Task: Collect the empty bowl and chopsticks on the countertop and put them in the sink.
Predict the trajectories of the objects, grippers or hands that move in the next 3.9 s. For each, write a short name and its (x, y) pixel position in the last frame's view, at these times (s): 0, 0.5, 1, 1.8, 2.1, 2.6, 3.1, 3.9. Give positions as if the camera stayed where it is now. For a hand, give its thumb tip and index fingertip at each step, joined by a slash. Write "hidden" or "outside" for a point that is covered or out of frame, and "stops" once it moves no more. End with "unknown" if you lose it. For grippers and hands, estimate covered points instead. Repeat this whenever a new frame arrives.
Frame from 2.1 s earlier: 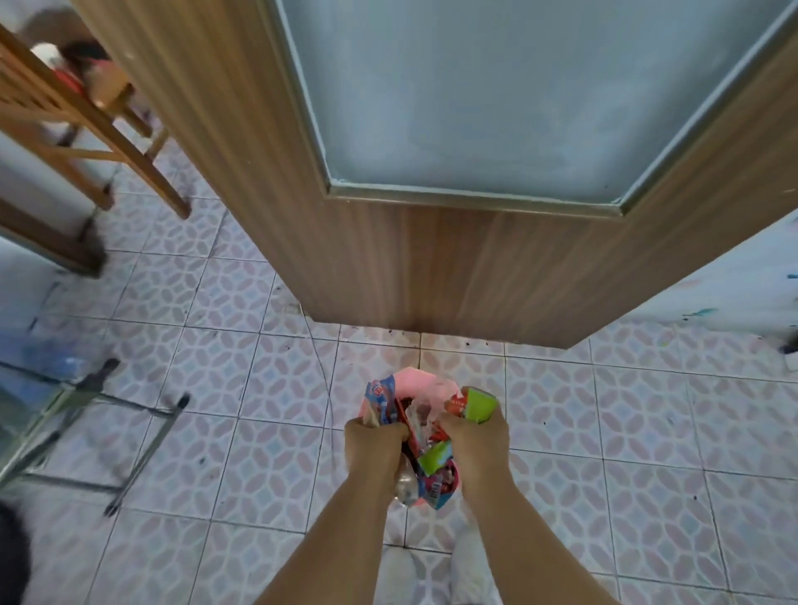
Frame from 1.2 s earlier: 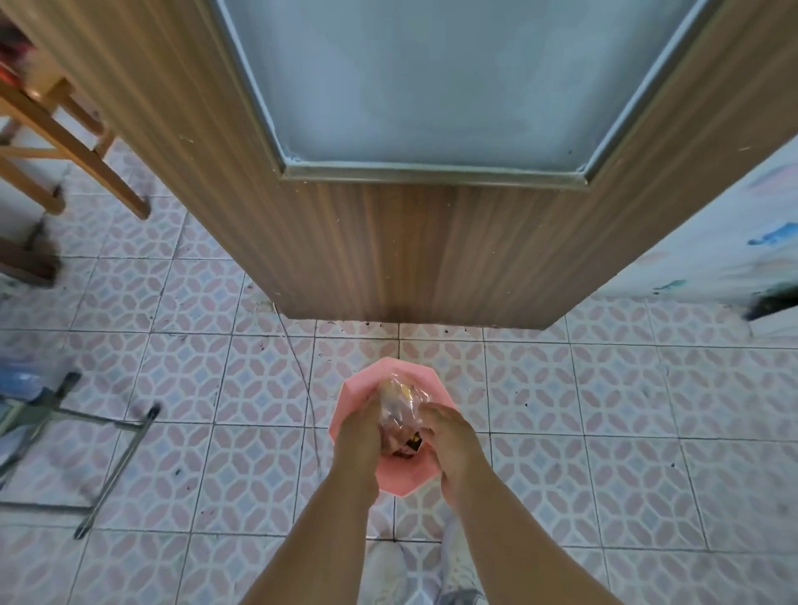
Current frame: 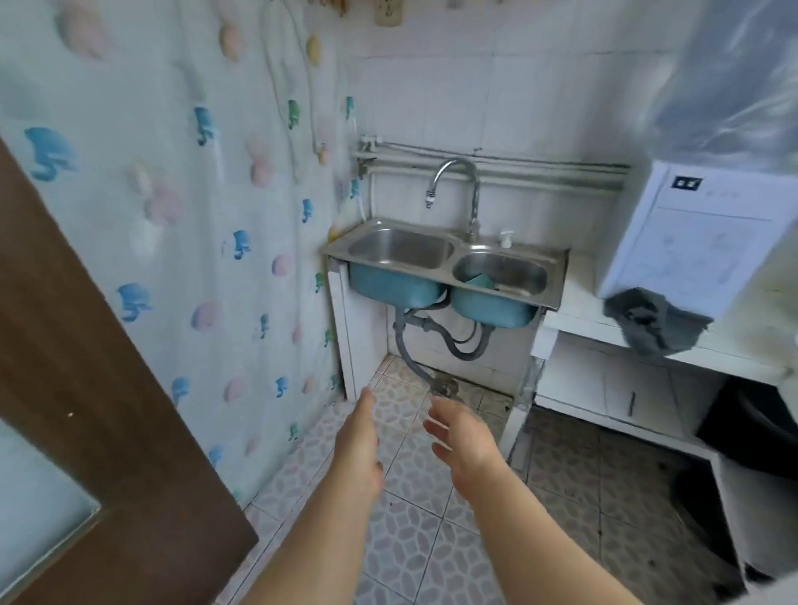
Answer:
left hand: (372, 387)/(374, 407) (624, 365)/(606, 385) (711, 305)/(695, 328) outside outside outside outside outside
right hand: (433, 403)/(429, 402) (683, 401)/(681, 400) (786, 358)/(784, 352) outside outside outside outside outside

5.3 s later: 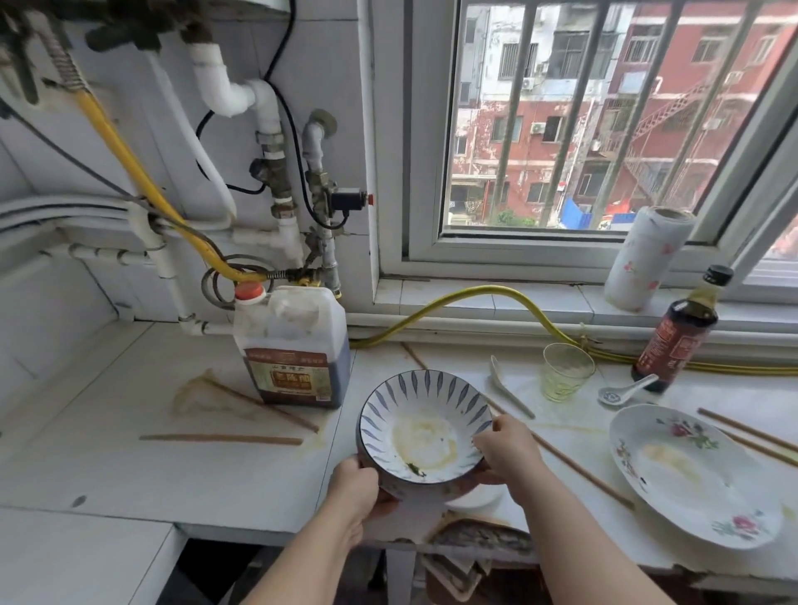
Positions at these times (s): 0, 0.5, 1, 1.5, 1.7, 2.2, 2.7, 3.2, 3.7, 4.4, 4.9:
white bowl with blue leaf stripes: (425, 427) (454, 432) stops
small dish with pink floral rim: (418, 488) (449, 489) (458, 489) (424, 482) stops
bunch of wooden chopsticks: (237, 424) (237, 424) (237, 424) (237, 424) (239, 415) (239, 428) (280, 432) (341, 399) (356, 389) (395, 380) (509, 361)
wooden chopstick: (567, 459) (567, 459) (567, 459) (567, 459) (567, 459) (567, 459) (543, 438) (477, 368) (471, 364) (477, 351) hidden
wooden chopstick: (415, 357) (415, 357) (415, 357) (415, 357) (415, 357) (415, 357) (415, 357) (415, 357) (415, 357) (461, 352) hidden
left hand: (371, 486)/(391, 465) (400, 477)/(417, 461) (393, 467)/(397, 442) (251, 433)/(261, 398) (240, 405)/(256, 379) (218, 451)/(233, 427) (261, 433)/(281, 429) (338, 402)/(343, 408) (355, 392)/(356, 401) (389, 368)/(399, 372) (510, 373)/(515, 369)
right hand: (489, 443)/(471, 435) (517, 452)/(508, 442) (514, 452)/(514, 445) (452, 370)/(453, 361) (481, 369)/(485, 368) (546, 430)/(549, 420) (553, 446)/(547, 441) (477, 387)/(479, 391) (456, 383)/(475, 390) (495, 359)/(494, 363) (520, 350)/(521, 365)

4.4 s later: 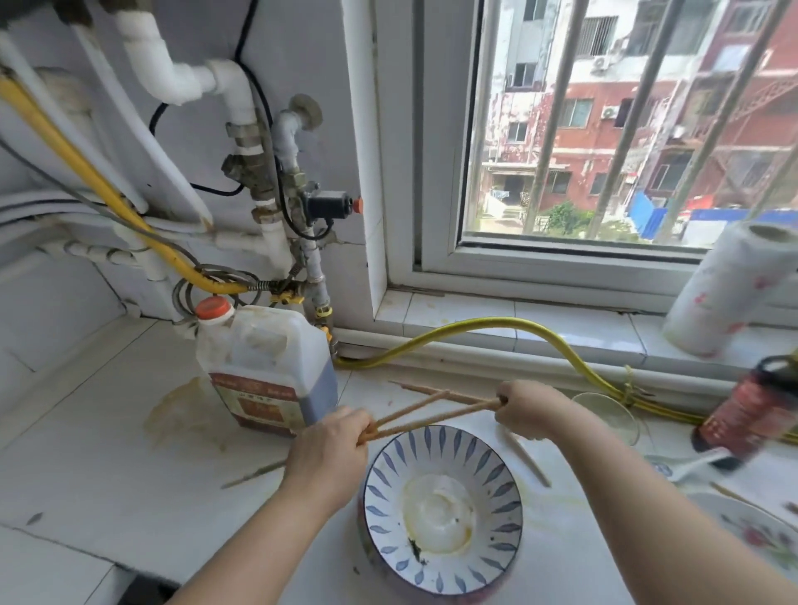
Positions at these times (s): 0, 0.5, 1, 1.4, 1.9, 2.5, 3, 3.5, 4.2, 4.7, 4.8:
white bowl with blue leaf stripes: (443, 509) (443, 509) (443, 509) (443, 509) (443, 509) (443, 509) (443, 509) (441, 506) (684, 539) (722, 569) (722, 571)
small dish with pink floral rim: (424, 595) (424, 595) (424, 595) (424, 595) (424, 595) (424, 595) (424, 595) (467, 592) outside outside outside
bunch of wooden chopsticks: (364, 437) (503, 433) (586, 456) (627, 493) (796, 553) outside (780, 502) (539, 508) outside outside outside
left hand: (361, 418)/(374, 422) (511, 449)/(523, 440) (605, 391)/(492, 271) (679, 430)/(671, 399) (626, 482)/(626, 486) (641, 536)/(618, 506) (425, 442)/(414, 420) (375, 472)/(386, 484) (588, 478)/(610, 484) (624, 517)/(622, 501) (622, 526)/(625, 507)
right hand: (505, 411)/(503, 414) (527, 423)/(525, 445) (543, 478)/(583, 517) (587, 479)/(579, 508) (760, 512)/(722, 534) outside (797, 535)/(772, 532) (518, 489)/(500, 479) outside/(768, 531) outside outside

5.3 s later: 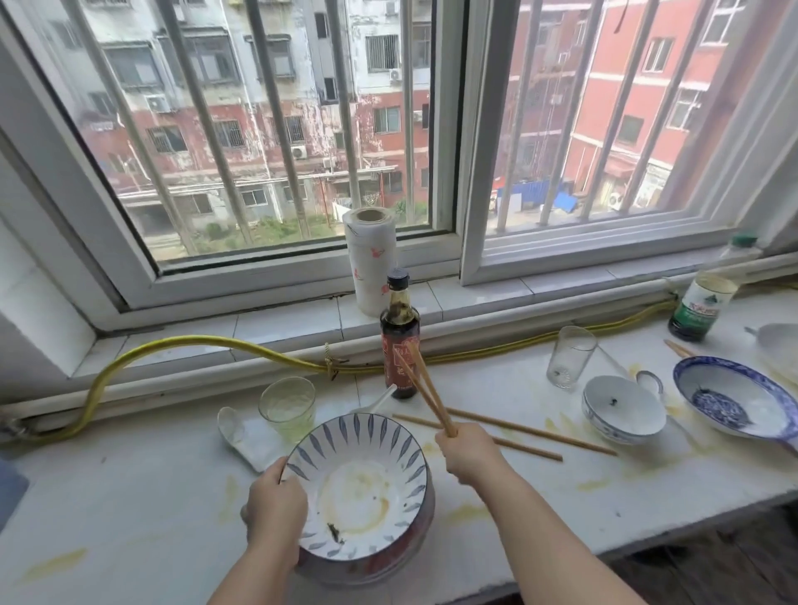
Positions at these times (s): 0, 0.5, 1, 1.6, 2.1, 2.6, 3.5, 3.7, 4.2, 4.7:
white bowl with blue leaf stripes: (354, 486) (353, 489) (355, 487) (358, 485) (357, 484) (356, 484) (349, 460) stops
bunch of wooden chopsticks: (446, 424) (496, 445) (487, 451) (513, 434) (479, 421) (450, 412) (495, 407) (565, 404) (753, 410) (761, 394)
pair of wooden chopsticks: (514, 438) (513, 453) (514, 464) (518, 447) hidden hidden hidden hidden hidden hidden
left hand: (284, 485)/(288, 452) (280, 477)/(287, 456) (284, 471)/(276, 453) (276, 472)/(266, 455) (274, 477)/(262, 465) (283, 479)/(266, 475) (370, 387)/(370, 376) (447, 392)/(448, 383) (611, 412)/(573, 411) (588, 416)/(584, 413)
right hand: (441, 433)/(432, 442) (497, 441)/(485, 428) (486, 452)/(481, 441) (484, 411)/(484, 432) (452, 414)/(466, 445) (432, 422)/(446, 450) (475, 406)/(470, 427) (547, 402)/(538, 419) (731, 411)/(724, 430) (742, 398)/(735, 412)

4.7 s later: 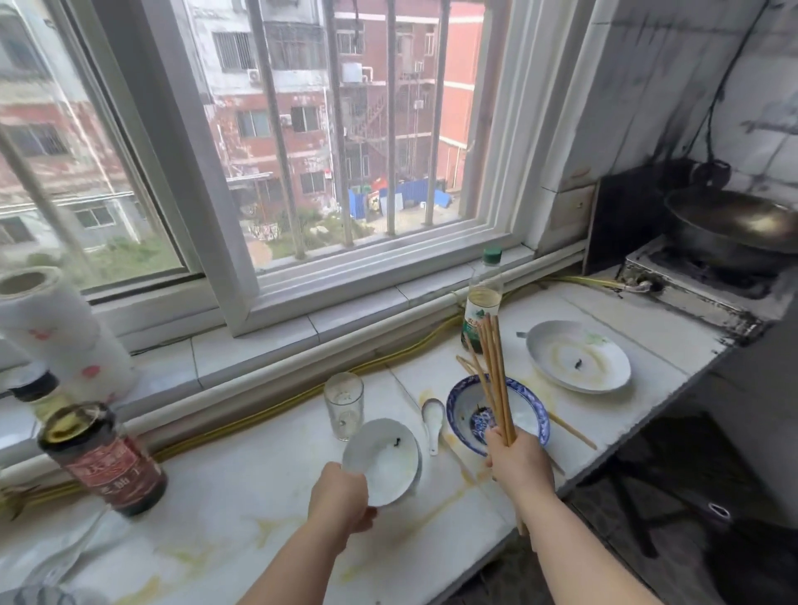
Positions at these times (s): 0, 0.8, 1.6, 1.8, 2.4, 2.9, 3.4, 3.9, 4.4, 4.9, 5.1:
bunch of wooden chopsticks: (504, 418) (573, 373) (530, 388) (530, 392) (516, 411) (533, 389) (622, 337) (624, 356) (578, 370) (548, 326) (533, 325)
pair of wooden chopsticks: (555, 430) (555, 430) (555, 430) (555, 430) (536, 425) hidden hidden hidden hidden hidden hidden
small white bowl: (380, 462) (500, 396) (503, 410) (506, 411) (486, 430) (478, 431) (547, 360) (567, 343) (539, 373) (536, 385) (537, 383)
bowl with blue patterned rim: (496, 414) (496, 414) (500, 419) (502, 418) (480, 438) (473, 438) (544, 366) (563, 348) (536, 380) (535, 391) (537, 389)
white plate with green flowers: (577, 357) (577, 357) (577, 357) (577, 357) (577, 357) (577, 357) (577, 357) (582, 363) (543, 415) (542, 407) (542, 407)
left hand: (349, 483)/(354, 475) (466, 393)/(466, 396) (474, 403)/(466, 406) (463, 404)/(447, 400) (466, 465)/(452, 462) (455, 455)/(446, 447) (519, 377)/(516, 369) (543, 361)/(543, 354) (513, 392)/(510, 385) (506, 401)/(508, 394) (507, 393)/(501, 385)
right hand: (491, 425)/(485, 442) (565, 385)/(565, 396) (543, 399)/(540, 401) (534, 402)/(538, 406) (515, 424)/(517, 418) (531, 403)/(535, 404) (609, 344)/(613, 345) (620, 367)/(613, 368) (573, 384)/(568, 386) (542, 329)/(533, 325) (530, 328)/(519, 323)

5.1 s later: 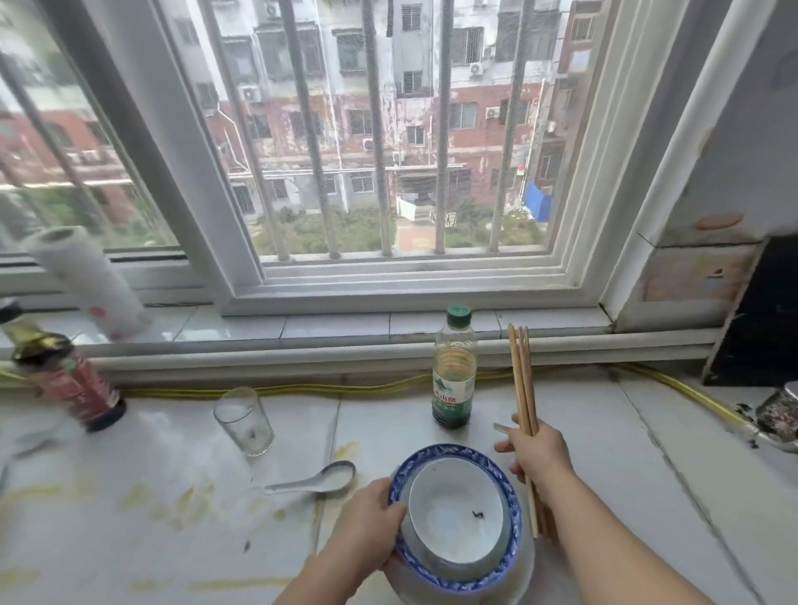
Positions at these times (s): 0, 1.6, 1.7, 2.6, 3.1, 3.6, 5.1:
bunch of wooden chopsticks: (529, 427) hidden (579, 479) (578, 506) (554, 511) (413, 503) (310, 444)
small white bowl: (455, 511) (461, 512) (461, 512) (469, 509) (448, 503) (322, 488) (230, 492)
bowl with blue patterned rim: (454, 518) (457, 519) (457, 519) (467, 516) (445, 510) (319, 494) (223, 506)
white plate with green flowers: (459, 555) (459, 555) (459, 555) (469, 537) (444, 532) (316, 517) (214, 529)
white ceramic spoon with blue motif: (505, 429) hidden (577, 448) (551, 456) (532, 457) (437, 453) (352, 436)
clear drinking glass: (244, 422) (122, 418) (122, 426) (233, 446) (224, 463) (154, 446) (163, 432)
left hand: (401, 501)/(410, 487) (118, 409)/(103, 374) (118, 415)/(102, 381) (234, 431)/(218, 393) (223, 447)/(206, 411) (149, 430)/(142, 393) (153, 421)/(160, 369)

